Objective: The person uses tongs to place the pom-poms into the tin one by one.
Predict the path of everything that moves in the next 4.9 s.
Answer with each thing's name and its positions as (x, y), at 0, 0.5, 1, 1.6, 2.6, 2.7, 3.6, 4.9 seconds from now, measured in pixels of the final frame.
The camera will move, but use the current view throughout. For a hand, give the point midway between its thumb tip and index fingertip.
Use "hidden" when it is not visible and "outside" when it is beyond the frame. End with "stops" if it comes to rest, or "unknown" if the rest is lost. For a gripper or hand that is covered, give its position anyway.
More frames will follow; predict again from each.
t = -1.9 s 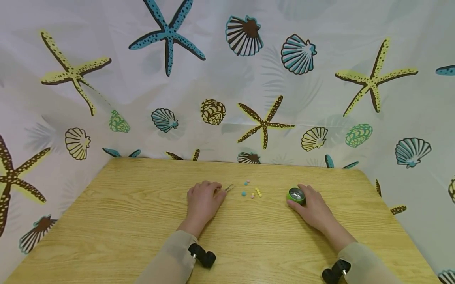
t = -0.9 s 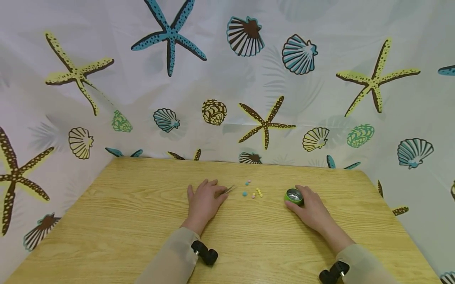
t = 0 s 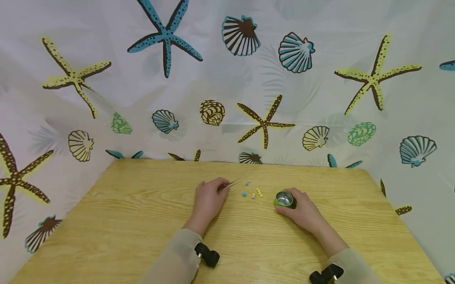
metal tweezers: (229, 185) (232, 185) (233, 186) (229, 191) (228, 193) (228, 193) (233, 185) (267, 196)
larger blue pom-pom: (244, 194) (244, 194) (244, 194) (244, 194) (243, 194) (242, 195) (248, 185) hidden
left hand: (219, 181) (224, 181) (225, 182) (222, 187) (220, 189) (220, 189) (225, 182) (253, 191)

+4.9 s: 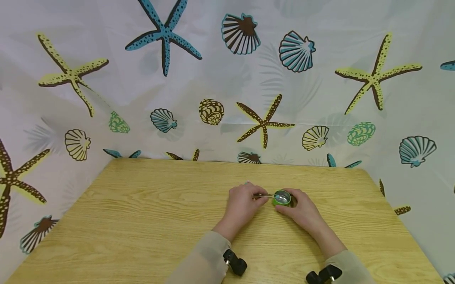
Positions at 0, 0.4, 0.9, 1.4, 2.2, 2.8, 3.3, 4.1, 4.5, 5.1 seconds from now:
metal tweezers: (267, 196) (263, 192) (238, 183) (235, 184) (236, 185) (235, 185) (240, 183) (266, 192) (268, 195) (251, 184)
small blue pom-pom: (246, 184) (246, 184) (246, 184) (246, 184) (246, 184) (246, 184) (252, 181) (279, 193) hidden hidden
left hand: (252, 190) (250, 188) (228, 179) (224, 180) (224, 181) (225, 180) (230, 178) (252, 188) (254, 191) (241, 180)

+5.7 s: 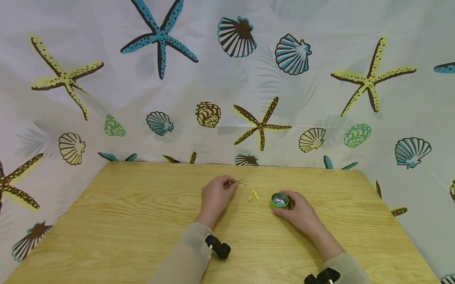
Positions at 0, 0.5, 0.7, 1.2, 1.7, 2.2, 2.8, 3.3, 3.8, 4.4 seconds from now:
metal tweezers: (235, 183) (236, 185) (235, 185) (236, 185) (236, 185) (247, 186) (262, 194) (264, 197) (252, 193) (239, 195)
pink pom-pom: (246, 184) (246, 184) (246, 184) (246, 184) (247, 184) (258, 185) (275, 194) hidden hidden hidden
left hand: (225, 179) (224, 181) (224, 181) (224, 181) (225, 181) (236, 182) (249, 190) (249, 193) (240, 188) (227, 190)

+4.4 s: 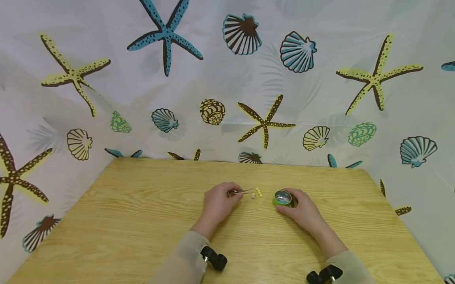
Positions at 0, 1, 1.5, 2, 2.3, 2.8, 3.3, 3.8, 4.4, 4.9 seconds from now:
metal tweezers: (242, 192) (240, 196) (240, 194) (239, 196) (239, 195) (239, 196) (238, 192) (245, 186) (269, 193) (266, 192)
pink pom-pom: (253, 197) (253, 197) (253, 197) (253, 197) (253, 197) (251, 197) (251, 191) (259, 186) hidden hidden
left hand: (230, 187) (228, 192) (228, 191) (227, 192) (228, 191) (228, 192) (227, 188) (235, 183) (255, 189) (252, 188)

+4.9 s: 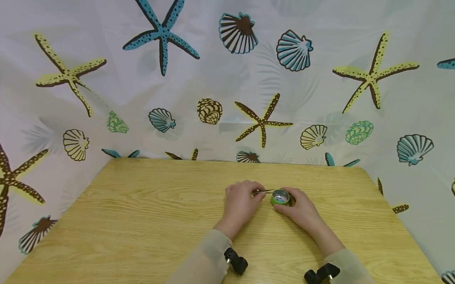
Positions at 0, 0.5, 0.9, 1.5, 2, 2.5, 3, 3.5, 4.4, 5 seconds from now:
metal tweezers: (264, 191) (240, 189) (238, 191) (237, 193) (237, 195) (237, 195) (239, 190) (253, 188) (265, 196) (248, 187)
yellow pom-pom: (249, 194) (249, 194) (249, 194) (249, 194) (249, 194) (249, 195) (251, 189) (267, 186) hidden hidden
left hand: (250, 187) (228, 185) (226, 187) (226, 189) (226, 191) (226, 191) (228, 186) (242, 184) (250, 192) (238, 183)

